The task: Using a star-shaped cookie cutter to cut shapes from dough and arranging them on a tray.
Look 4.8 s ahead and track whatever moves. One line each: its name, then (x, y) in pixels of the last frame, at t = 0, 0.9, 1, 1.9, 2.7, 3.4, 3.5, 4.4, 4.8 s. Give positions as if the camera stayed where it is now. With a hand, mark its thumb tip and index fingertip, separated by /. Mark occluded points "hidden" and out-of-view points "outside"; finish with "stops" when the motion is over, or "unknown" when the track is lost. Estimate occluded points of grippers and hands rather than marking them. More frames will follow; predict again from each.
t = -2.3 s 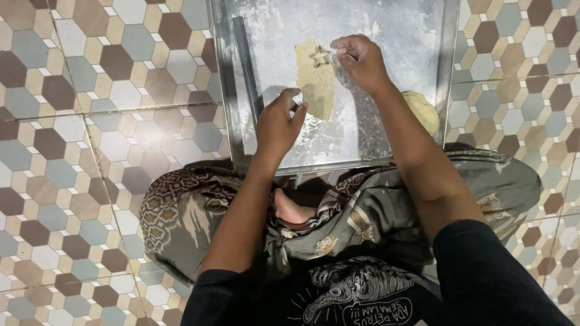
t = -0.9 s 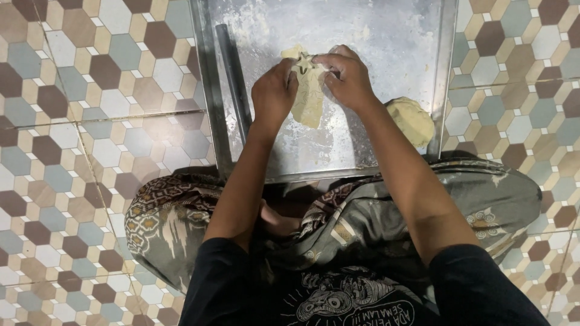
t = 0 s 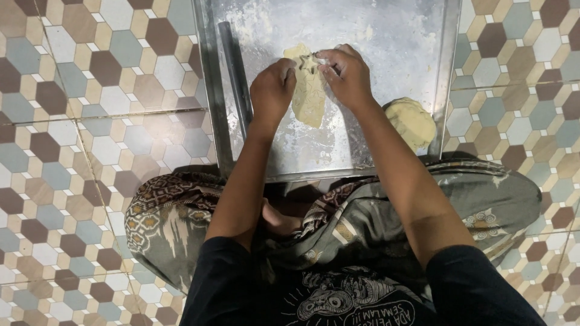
left hand: (290, 73)/(292, 64) (295, 76)/(296, 69) (295, 77)/(295, 68) (300, 76)/(298, 54) (297, 63)/(300, 49) (278, 64)/(280, 57) (276, 62)/(279, 54) (301, 71)/(299, 48) (304, 72)/(303, 60)
right hand: (322, 69)/(319, 57) (327, 68)/(320, 59) (327, 67)/(320, 59) (329, 67)/(320, 54) (326, 62)/(319, 40) (320, 61)/(318, 41) (324, 61)/(323, 39) (320, 61)/(335, 46) (320, 61)/(333, 45)

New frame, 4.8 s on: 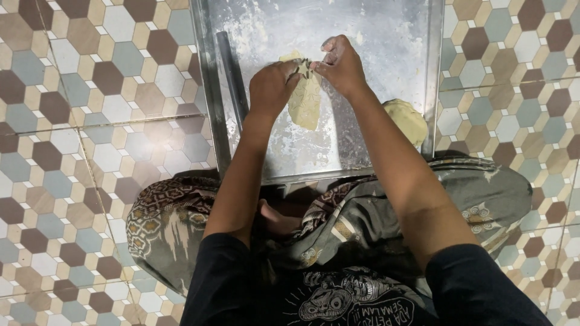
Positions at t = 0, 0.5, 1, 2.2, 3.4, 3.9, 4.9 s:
left hand: (298, 76)/(297, 65) (294, 73)/(297, 65) (296, 78)/(297, 64) (292, 74)/(295, 75) (291, 70)/(293, 72) (287, 62)/(284, 46) (205, 130)/(191, 111)
right hand: (313, 66)/(325, 50) (313, 66)/(326, 51) (311, 68)/(325, 49) (310, 81)/(303, 65) (310, 79)/(301, 61) (312, 79)/(304, 59) (310, 70)/(307, 57)

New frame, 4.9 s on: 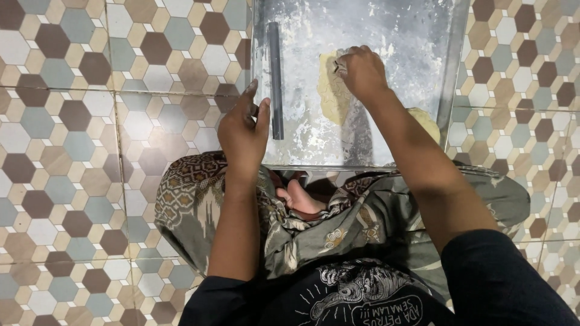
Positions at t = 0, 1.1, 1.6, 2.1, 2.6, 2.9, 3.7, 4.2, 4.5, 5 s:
metal star-shaped cookie cutter: (342, 66) (339, 68) (336, 69) (380, 84) (385, 108) stops
left hand: (265, 102)/(254, 83) (268, 98)/(256, 80) (271, 94)/(259, 78) (271, 93)/(260, 78) (300, 118)/(298, 116) (317, 118)/(320, 116) (323, 131)/(318, 115) (332, 132)/(329, 124) (333, 127)/(332, 124) (333, 126)/(331, 128)
right hand: (343, 73)/(342, 62) (343, 78)/(341, 62) (341, 79)/(342, 66) (377, 87)/(381, 73) (355, 138)/(357, 127) (340, 145)/(349, 128) (331, 147)/(343, 127) (344, 135)/(342, 127) (347, 134)/(342, 127) (353, 130)/(352, 119)

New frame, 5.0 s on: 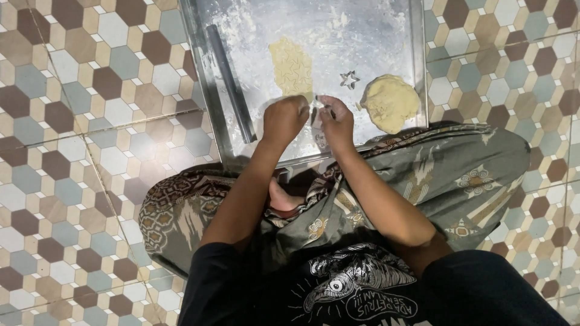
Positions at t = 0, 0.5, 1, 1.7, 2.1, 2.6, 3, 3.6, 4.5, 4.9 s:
small dough scrap: hidden hidden (315, 99) (319, 116) (312, 134) stops
left hand: (305, 110)/(303, 112) (302, 100)/(304, 97) (302, 112)/(303, 103) (280, 104)/(278, 97) (284, 104)/(279, 95) (291, 120)/(283, 106) (292, 111)/(286, 103) (290, 108)/(288, 103) (285, 106)/(288, 107) (288, 107)/(292, 103)
right hand: (324, 110)/(321, 97) (315, 104)/(309, 99) (316, 101)/(315, 100) (322, 122)/(320, 119) (317, 131)/(320, 128) (318, 115)/(319, 102) (316, 116)/(317, 100) (305, 113)/(306, 107) (304, 108)/(306, 110) (306, 120)/(305, 118)

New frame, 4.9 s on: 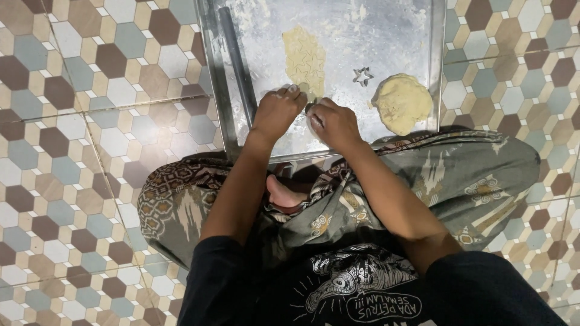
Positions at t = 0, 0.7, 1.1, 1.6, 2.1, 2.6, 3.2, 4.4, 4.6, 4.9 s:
left hand: (295, 101)/(300, 97) (299, 114)/(293, 101) (292, 119)/(288, 109) (309, 114)/(305, 104) (298, 100)/(299, 108) (303, 98)/(305, 103) (300, 97)/(301, 103) (301, 88)/(301, 95) stops
right hand: (313, 117)/(312, 114) (339, 116)/(334, 112) (346, 113)/(342, 107) (352, 113)/(346, 106) (350, 113)/(345, 106) (349, 111)/(344, 105) (314, 104)/(313, 94) (336, 90)/(333, 86) (334, 91)/(332, 85) (319, 94)/(323, 86)

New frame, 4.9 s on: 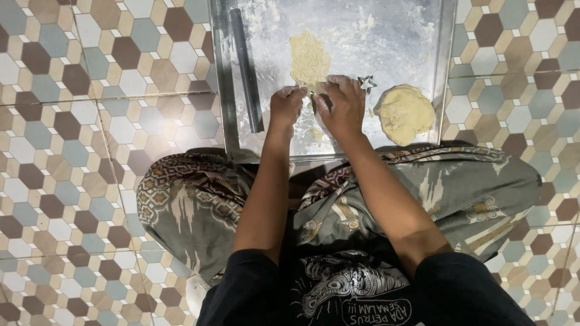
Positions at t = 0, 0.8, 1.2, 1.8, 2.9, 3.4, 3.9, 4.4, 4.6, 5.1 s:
flat rolled dough sheet: (310, 62) (312, 60) (312, 65) (317, 68) (317, 68) (317, 68) (317, 68) (317, 68) (317, 68) (322, 72)
small dough scrap: (317, 135) (317, 135) (317, 135) (317, 135) (321, 132) (361, 105) (348, 107) (361, 103) hidden hidden
left hand: (304, 88)/(302, 95) (299, 79)/(301, 86) (300, 70)/(300, 78) (278, 70)/(276, 70) (286, 128)/(288, 118) (289, 128)/(291, 117) (286, 110)/(287, 100) (302, 42)/(302, 34) (304, 47)/(305, 40) (307, 48)/(309, 50)
right hand: (318, 96)/(323, 87) (321, 79)/(324, 77) (334, 79)/(335, 75) (332, 79)/(333, 76) (326, 141)/(323, 134) (361, 116)/(364, 109) (357, 123)/(358, 118) (359, 120)/(361, 112) (357, 121)/(356, 111) (360, 96)/(358, 94)

